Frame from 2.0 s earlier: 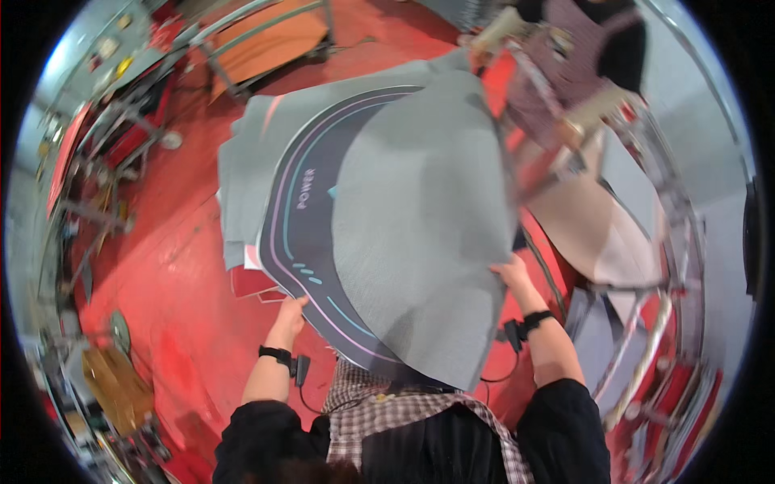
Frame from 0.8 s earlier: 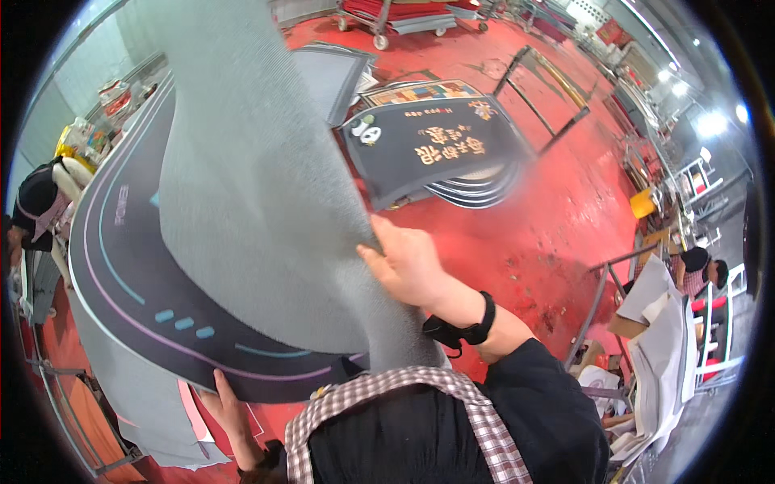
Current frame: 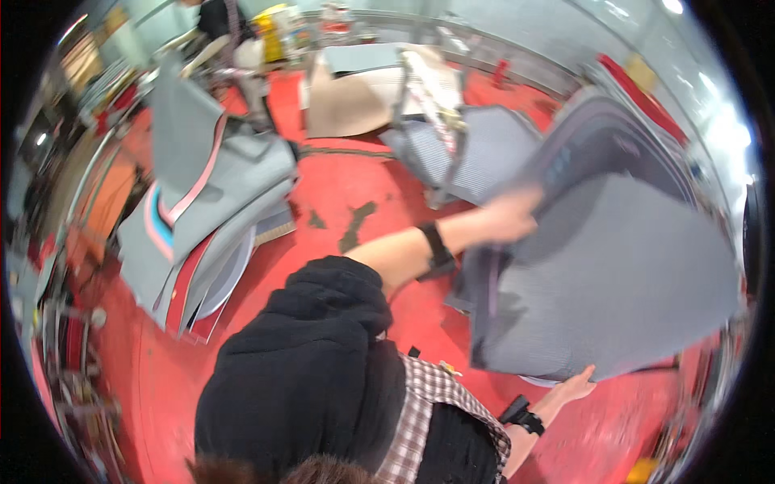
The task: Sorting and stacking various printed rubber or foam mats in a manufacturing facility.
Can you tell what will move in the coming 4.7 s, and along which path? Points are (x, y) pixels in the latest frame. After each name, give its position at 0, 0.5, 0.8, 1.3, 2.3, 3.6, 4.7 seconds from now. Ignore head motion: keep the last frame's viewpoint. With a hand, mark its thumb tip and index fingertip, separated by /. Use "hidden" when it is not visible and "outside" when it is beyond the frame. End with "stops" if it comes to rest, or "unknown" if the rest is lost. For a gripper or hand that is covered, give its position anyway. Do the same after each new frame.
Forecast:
dark POWER mat with grey backing: (605, 260) (550, 274) stops
left hand: (530, 219)/(541, 191) (280, 364)/(274, 356) (263, 410)/(260, 405) (184, 369)/(186, 366) (168, 305)/(173, 306) (147, 329)/(151, 329) (141, 367)/(144, 367)
right hand: (596, 365)/(595, 365) (477, 299)/(474, 299) (370, 274)/(369, 275) (250, 260)/(255, 263) (217, 222)/(222, 225) (207, 225)/(210, 228) (176, 304)/(186, 308)

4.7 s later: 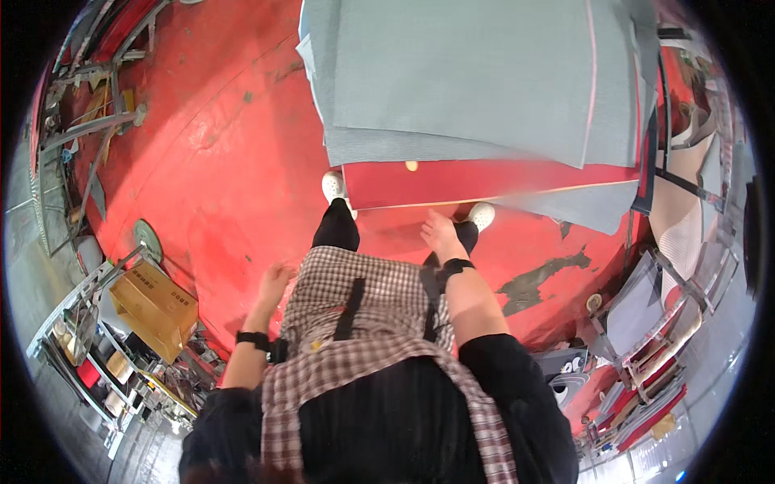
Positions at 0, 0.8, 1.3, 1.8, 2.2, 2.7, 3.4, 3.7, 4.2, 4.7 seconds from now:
red mat with gold trim and grey backing: (466, 175) (445, 167) (470, 175) (454, 155) (457, 143) (420, 127) outside hidden hidden hidden
left hand: (288, 269)/(289, 258) (251, 233)/(256, 222) (249, 162)/(249, 148) (348, 81)/(337, 71) (344, 93)/(325, 94) (155, 225)/(161, 213) unknown
right hand: (429, 210)/(428, 211) (439, 202)/(433, 199) (497, 334)/(492, 330) (482, 302)/(483, 299) (512, 306)/(514, 298) outside/(490, 464) unknown

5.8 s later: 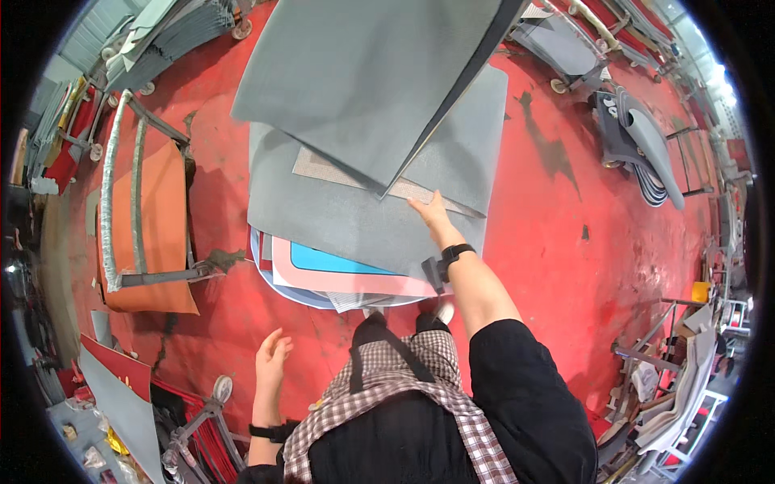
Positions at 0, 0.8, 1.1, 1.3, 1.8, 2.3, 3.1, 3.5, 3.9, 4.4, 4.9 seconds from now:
beige mat with grey backing: (454, 163) (454, 163) (454, 163) (436, 138) (444, 118) (436, 75) (592, 24) (574, 6) hidden hidden hidden
pink, blue and black fitness mat with grey backing: (351, 232) (351, 232) (351, 232) (351, 232) (351, 232) (351, 232) (351, 232) (351, 232) (351, 232) (409, 169) (403, 143)
left hand: (283, 343)/(281, 331) (455, 300)/(447, 291) (446, 326)/(438, 321) (446, 336)/(439, 333) (449, 325)/(440, 318) (431, 337)/(418, 329) (615, 118)/(602, 96) (518, 221)/(505, 223) (511, 280)/(502, 281) (515, 271)/(506, 278) (468, 271)/(454, 269)
right hand: (406, 200)/(434, 191) (511, 204)/(509, 206) (486, 203)/(487, 208) (482, 194)/(480, 202) (497, 156)/(498, 162) (541, 45)/(540, 49) (670, 25)/(663, 20) (575, 126)/(571, 133) (489, 170)/(495, 180) (490, 176)/(488, 183) (506, 111)/(502, 119)

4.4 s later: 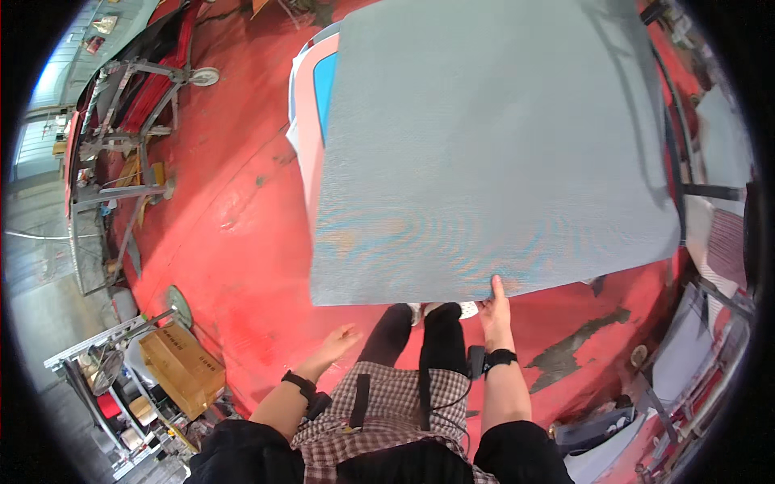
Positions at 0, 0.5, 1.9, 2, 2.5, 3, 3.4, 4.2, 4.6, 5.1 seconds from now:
pink, blue and black fitness mat with grey backing: (484, 157) (514, 51) (519, 84) (542, 98) (536, 251) (536, 249) (360, 180) stops
folded dark purple-edged mats with grey backing: hidden hidden (357, 75) (357, 75) (357, 75) (357, 75) (357, 75) (357, 75) (357, 75) (432, 56)
teal striped mat with grey backing: hidden hidden (419, 75) (419, 75) (419, 75) (495, 66) (531, 80) (605, 168) (600, 211) (594, 203)
left hand: (361, 336)/(356, 325) (270, 251)/(283, 231) (457, 271)/(464, 233) (424, 233)/(424, 212) (422, 192)/(395, 178) (443, 183)/(438, 178) (520, 275)/(525, 260) (456, 203)/(447, 170) (445, 202)/(416, 166) (427, 228)/(440, 196)
right hand: (499, 277)/(492, 276) (607, 277)/(589, 273) (617, 145)/(615, 138) (634, 189)/(633, 179) (564, 404)/(557, 405) (571, 387)/(567, 397) (532, 131)/(552, 73) (631, 286)/(637, 275) (556, 356)/(540, 362) (558, 357)/(537, 371)

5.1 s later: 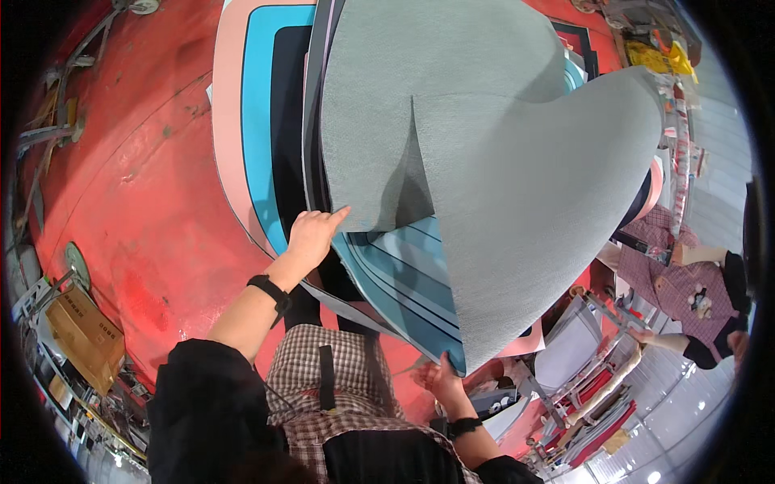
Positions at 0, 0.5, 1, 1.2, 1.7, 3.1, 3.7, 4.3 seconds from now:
folded dark purple-edged mats with grey backing: (394, 85) (415, 116) (419, 113) (462, 120) (332, 232) outside (501, 455) (467, 434)
teal striped mat with grey backing: (496, 230) (315, 205) stops
left hand: (333, 232)/(351, 204) (392, 248)/(407, 240) (384, 310)/(389, 287) (339, 331)/(346, 307) (227, 269)/(262, 232) outside outside (445, 481)/(448, 473)
right hand: (442, 356)/(423, 365) (343, 181)/(390, 128) (378, 190)/(383, 189) (399, 251)/(404, 248) outside outside outside (399, 481)/(398, 479)

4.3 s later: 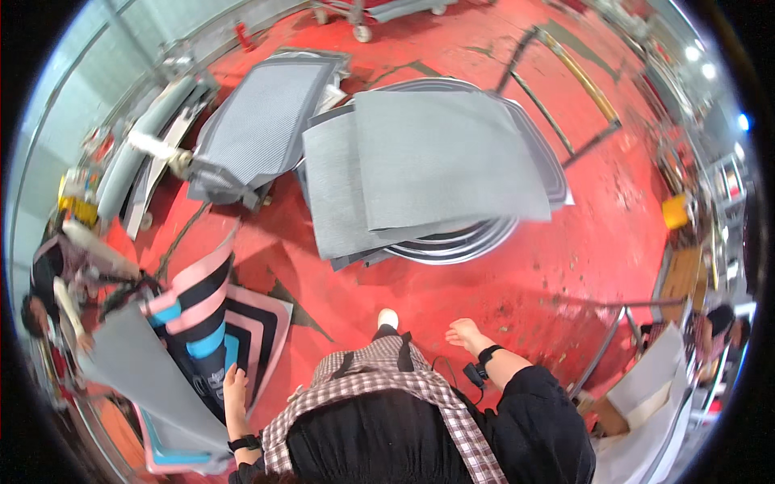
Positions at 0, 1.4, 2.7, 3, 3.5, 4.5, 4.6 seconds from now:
pink, blue and black fitness mat with grey backing: (218, 351) (218, 351) (171, 405) (161, 434) (144, 446) (163, 423) (163, 423)
left hand: (243, 370)/(239, 364) outside/(258, 482) (219, 447)/(201, 440) (179, 456)/(174, 453) (148, 464)/(146, 461) (216, 481)/(228, 483) (217, 479)/(228, 481)
right hand: (450, 322)/(449, 322) (258, 380)/(265, 378) (194, 412)/(198, 415) (157, 418)/(165, 421) (107, 449)/(109, 443) (170, 410)/(170, 403) (172, 408)/(173, 402)

